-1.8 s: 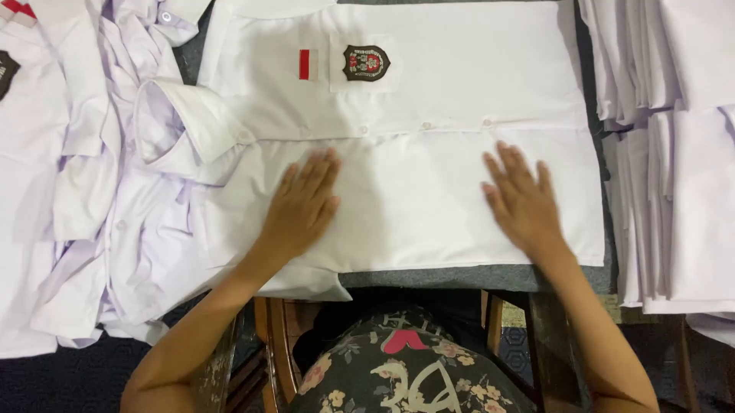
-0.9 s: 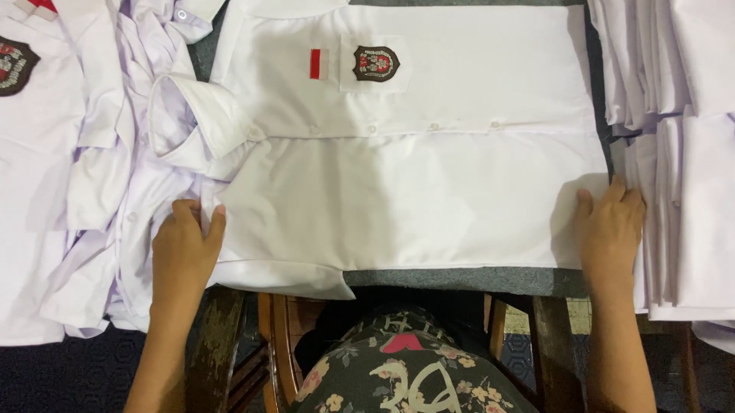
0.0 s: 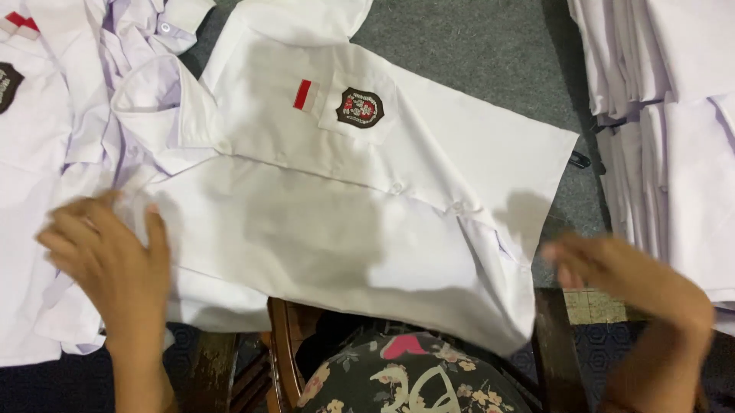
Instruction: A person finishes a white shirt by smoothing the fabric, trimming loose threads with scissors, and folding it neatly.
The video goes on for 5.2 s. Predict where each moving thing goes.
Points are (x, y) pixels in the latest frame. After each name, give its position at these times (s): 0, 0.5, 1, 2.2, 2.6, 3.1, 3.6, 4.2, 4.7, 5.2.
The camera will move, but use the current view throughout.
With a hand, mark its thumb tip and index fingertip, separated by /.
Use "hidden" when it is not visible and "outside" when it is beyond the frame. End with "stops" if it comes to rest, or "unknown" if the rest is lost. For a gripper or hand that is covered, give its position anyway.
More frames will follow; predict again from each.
white school shirt with badge: (350, 186) (341, 184) (378, 223) (363, 244) (390, 221) (395, 220) (395, 219) (392, 219) stops
left hand: (147, 206)/(94, 208) (319, 291)/(328, 308) (257, 267)/(264, 253) (184, 152)/(182, 161) (239, 72)/(223, 59) (323, 127)/(328, 113) (462, 162)/(470, 156) (536, 166)/(533, 158) stops
right hand: (558, 257)/(554, 275) (447, 98)/(462, 93) (597, 253)/(605, 260) (584, 91)/(603, 107) (678, 118)/(668, 122) (639, 163)/(615, 154) (558, 185)/(580, 157) (584, 168)/(576, 170) (560, 177)/(571, 170) (595, 165)/(597, 169)

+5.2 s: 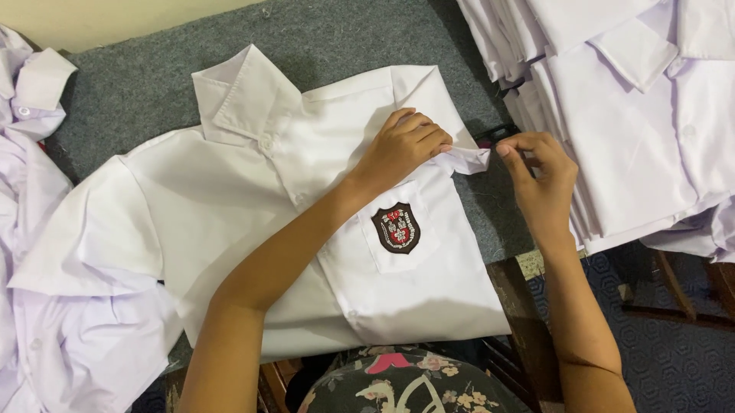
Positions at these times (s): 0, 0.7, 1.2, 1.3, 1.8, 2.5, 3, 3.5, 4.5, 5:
black and pink thread snips: (495, 135) (495, 135) (495, 135) (495, 135) (495, 135) (495, 135) (479, 140) (479, 129) (451, 135) (448, 134)
left hand: (449, 148)/(443, 141) (462, 159)/(459, 145) (456, 154)/(449, 143) (459, 160)/(452, 147) (459, 165)/(451, 152) (465, 156)/(469, 147) (456, 138)/(452, 142) (448, 125)/(444, 129) stops
right hand: (501, 141)/(504, 145) (464, 152)/(465, 152) (494, 127)/(478, 139) (458, 152)/(459, 140) (485, 137)/(482, 148) (477, 148)/(478, 153) (484, 154)/(486, 134) (493, 145)/(491, 128) (472, 147)/(484, 142) (472, 147)/(483, 141)

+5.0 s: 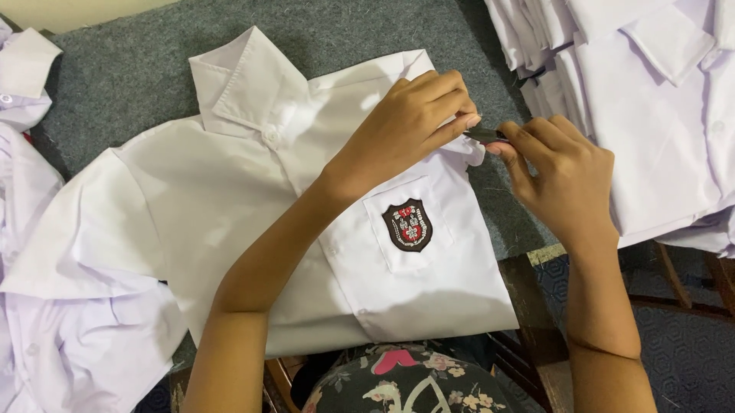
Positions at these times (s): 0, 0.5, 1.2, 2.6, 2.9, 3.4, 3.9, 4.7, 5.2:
white school shirt with badge: (331, 239) (330, 240) (328, 238) (330, 230) (334, 223) (333, 213) stops
black and pink thread snips: (487, 135) (487, 135) hidden hidden hidden hidden hidden (526, 172) (526, 172)
left hand: (472, 118)/(462, 125) (474, 114)/(462, 124) (467, 101)/(526, 61) (106, 164)/(121, 144) (87, 200)/(63, 202) (26, 265)/outside (25, 211)/outside (179, 126)/(164, 92) (231, 53)/(234, 40)
right hand: (490, 141)/(501, 135) (492, 137)/(505, 133) (507, 137)/(529, 147) (419, 83)/(413, 68) (387, 49)/(402, 47) (399, 30)/(423, 30) (410, 65)/(383, 18) (347, 78)/(341, 41) (301, 12)/(305, 17)

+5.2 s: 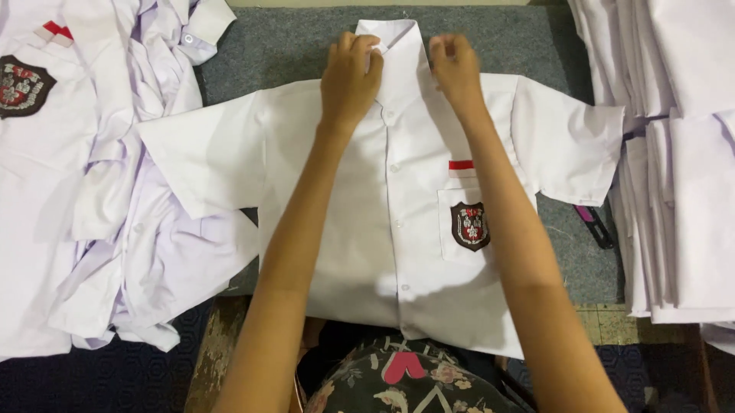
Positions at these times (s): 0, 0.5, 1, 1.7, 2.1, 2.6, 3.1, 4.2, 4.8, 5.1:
white school shirt with badge: (396, 212) (396, 203) stops
left hand: (374, 53)/(377, 45) (364, 64)/(375, 65) (406, 93)/(412, 86) (406, 93)/(399, 44) (412, 89)/(408, 90) (424, 103)/(407, 103) (373, 84)/(341, 31) (370, 87)/(361, 55) (361, 98)/(368, 95) (359, 81)/(372, 85)
right hand: (435, 38)/(435, 44) (440, 58)/(427, 67) (437, 84)/(433, 80) (427, 81)/(421, 93) (438, 61)/(423, 72) (443, 59)/(434, 70) (421, 59)/(435, 95) (419, 69)/(417, 67) (434, 50)/(431, 50) (430, 52)/(428, 49)

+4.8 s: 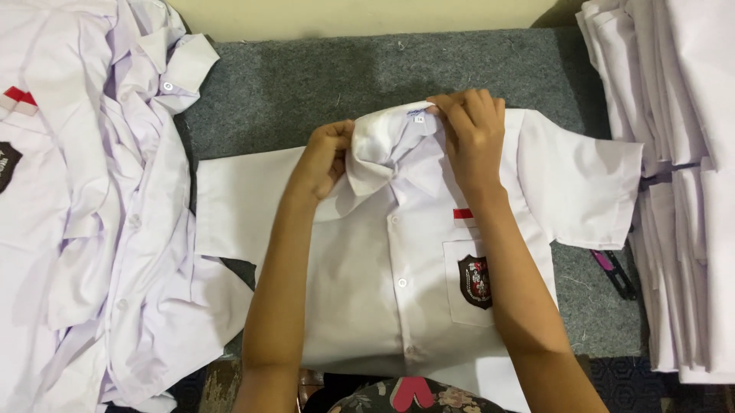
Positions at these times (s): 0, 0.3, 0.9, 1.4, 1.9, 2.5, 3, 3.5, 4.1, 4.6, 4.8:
left hand: (356, 138)/(363, 133) (353, 121)/(367, 123) (357, 114)/(360, 107) (349, 171)/(358, 153) (331, 125)/(338, 114) (343, 118)/(356, 102) (346, 110)/(344, 116) (368, 115)/(366, 116) (348, 114)/(348, 96) (415, 144)/(407, 136) (411, 131)/(401, 128)
right hand: (434, 100)/(430, 101) (429, 103)/(426, 100) (436, 99)/(434, 97) (444, 130)/(448, 130) (448, 101)/(443, 100) (367, 171)/(374, 163) (382, 131)/(389, 134) (409, 117)/(414, 114) (422, 129)/(426, 99) (435, 143)/(438, 122) (436, 137)/(443, 111)

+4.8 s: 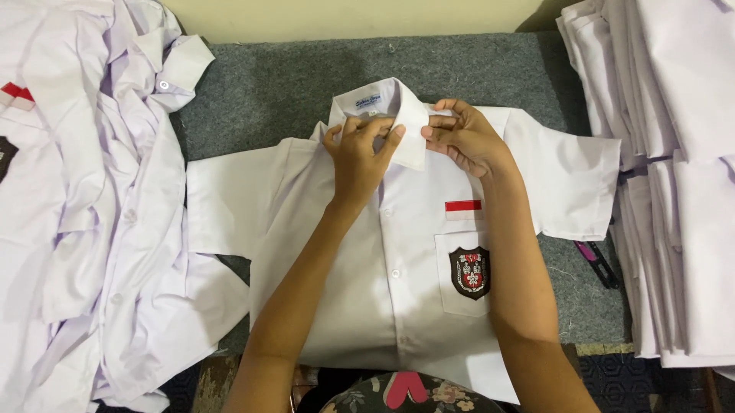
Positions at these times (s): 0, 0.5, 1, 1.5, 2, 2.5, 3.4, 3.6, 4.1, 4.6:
left hand: (404, 127)/(394, 125) (327, 127)/(334, 113) (264, 149)/(263, 157) (278, 118)/(274, 103) (371, 132)/(356, 96) (371, 135)/(356, 95) (312, 108)/(319, 101) (325, 135)/(331, 144) (358, 153)/(345, 110) (352, 147)/(343, 110)
right hand: (428, 134)/(434, 109) (406, 118)/(408, 99) (437, 101)/(451, 99) (443, 104)/(445, 94) (378, 115)/(390, 85) (394, 109)/(397, 78) (436, 92)/(429, 86) (423, 115)/(427, 126) (413, 145)/(409, 117) (420, 116)/(416, 112)

